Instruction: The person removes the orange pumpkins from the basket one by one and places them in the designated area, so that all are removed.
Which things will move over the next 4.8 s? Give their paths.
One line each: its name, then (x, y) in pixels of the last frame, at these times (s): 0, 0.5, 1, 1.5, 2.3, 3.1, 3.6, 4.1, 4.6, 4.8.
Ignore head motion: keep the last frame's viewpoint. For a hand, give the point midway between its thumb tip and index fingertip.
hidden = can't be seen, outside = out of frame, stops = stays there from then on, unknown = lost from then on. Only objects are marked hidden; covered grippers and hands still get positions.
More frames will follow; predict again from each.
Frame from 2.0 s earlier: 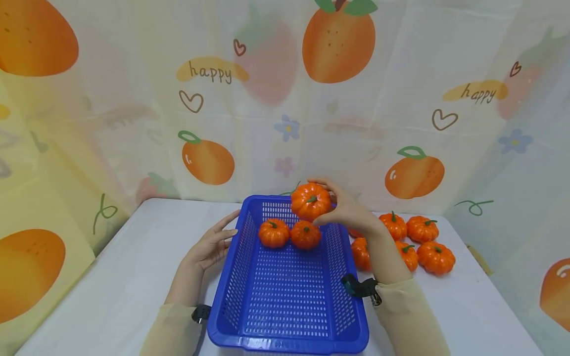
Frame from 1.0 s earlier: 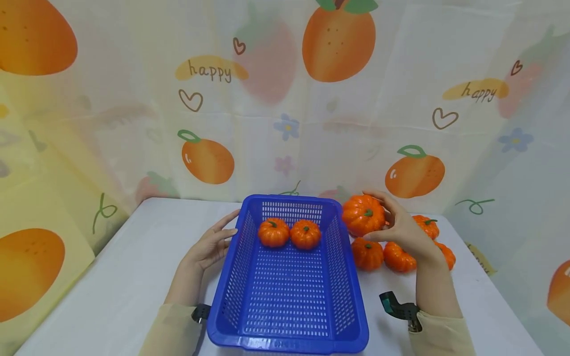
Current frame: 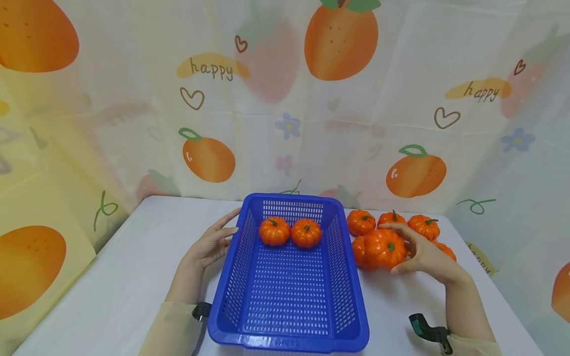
small orange pumpkin: (385, 248) (383, 276) (381, 290) (378, 293) stops
right hand: (379, 246) (377, 273) (374, 286) (371, 290) (371, 284) (368, 252) (343, 213) (317, 189) (298, 197) (295, 206)

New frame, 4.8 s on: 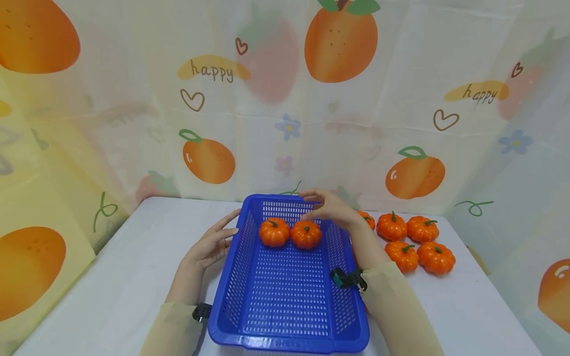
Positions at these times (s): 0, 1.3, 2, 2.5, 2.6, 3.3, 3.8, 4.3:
small orange pumpkin: (305, 235) (301, 243) (303, 238) (299, 227) (299, 225) (313, 204) (344, 195) (370, 216)
right hand: (295, 207) (296, 240) (297, 237) (292, 225) (291, 223) (307, 202) (337, 193) (364, 212)

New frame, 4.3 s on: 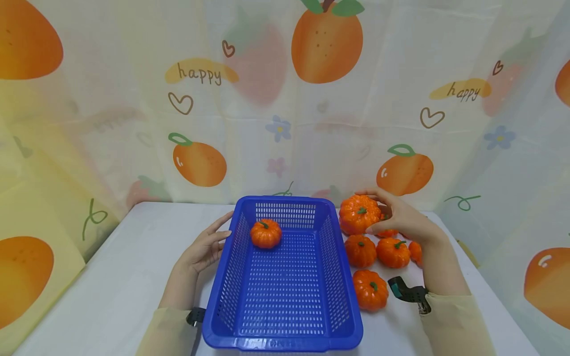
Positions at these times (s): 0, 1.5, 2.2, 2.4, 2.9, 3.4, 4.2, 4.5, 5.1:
small orange pumpkin: (360, 215) (409, 270) (410, 290) stops
right hand: (354, 211) (404, 264) (405, 283) (404, 284) (402, 283) (405, 280) (405, 251) (382, 217) (332, 181)

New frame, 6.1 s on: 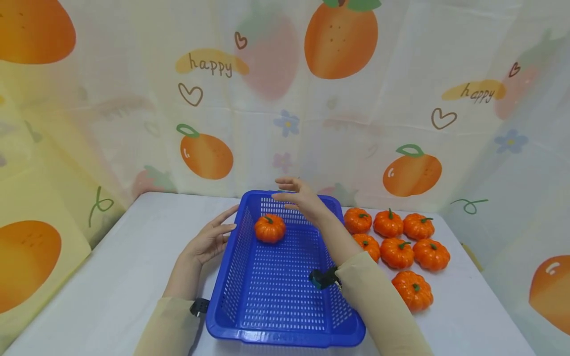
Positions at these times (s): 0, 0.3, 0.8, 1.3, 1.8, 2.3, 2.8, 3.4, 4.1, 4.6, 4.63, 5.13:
small orange pumpkin: (270, 228) (270, 228) (270, 228) (269, 229) (266, 235) (265, 239) (265, 229) (275, 203) (324, 179) (370, 192) (373, 193) (420, 217)
right hand: (270, 188) (263, 200) (259, 215) (262, 224) (263, 230) (259, 234) (260, 223) (272, 197) (323, 174) (369, 186) (373, 187) (421, 210)

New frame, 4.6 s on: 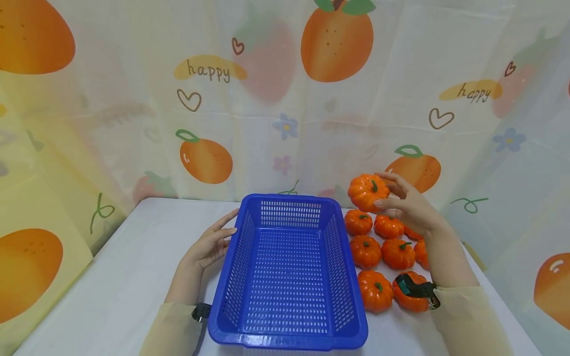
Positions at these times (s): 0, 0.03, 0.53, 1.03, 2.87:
small orange pumpkin: (369, 193) (373, 194) (419, 217) (456, 245) (455, 292)
right hand: (368, 187) (371, 188) (420, 210) (457, 239) (455, 285)

